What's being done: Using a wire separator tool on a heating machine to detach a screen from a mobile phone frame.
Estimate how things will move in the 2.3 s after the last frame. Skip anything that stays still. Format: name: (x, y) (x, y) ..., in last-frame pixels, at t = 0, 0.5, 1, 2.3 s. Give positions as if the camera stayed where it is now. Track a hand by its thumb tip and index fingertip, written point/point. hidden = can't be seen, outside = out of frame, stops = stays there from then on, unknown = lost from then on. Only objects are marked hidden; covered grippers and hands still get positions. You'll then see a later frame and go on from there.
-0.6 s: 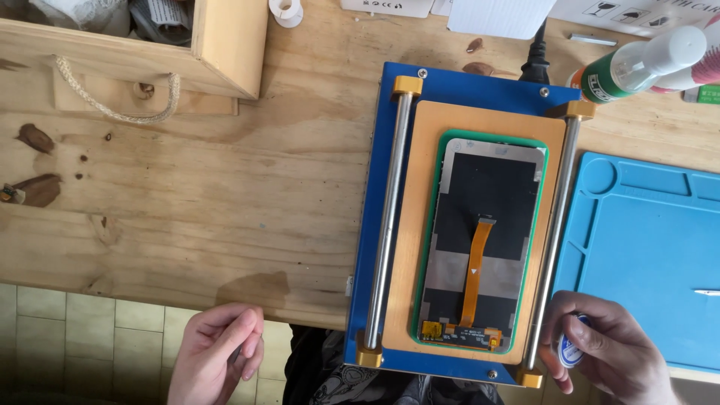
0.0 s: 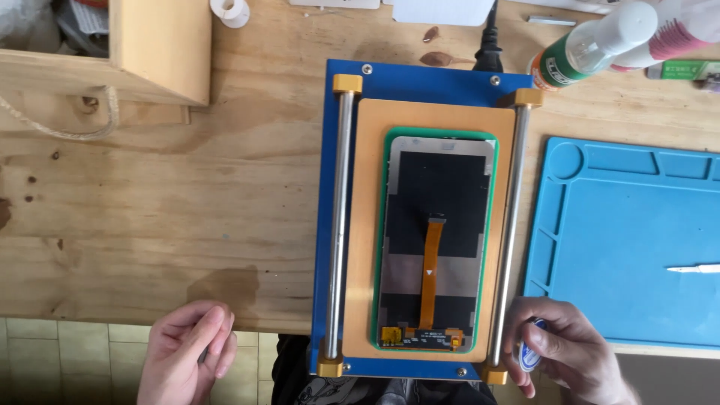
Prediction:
blue and white pry pick: (530, 350) (557, 364) (575, 359) (521, 352)
left hand: (219, 313)/(228, 334) (268, 285)/(278, 299) (274, 295)/(283, 311) (216, 311)/(222, 346)
right hand: (526, 328)/(505, 349) (550, 337)/(539, 365) (570, 329)/(552, 355) (516, 329)/(501, 352)

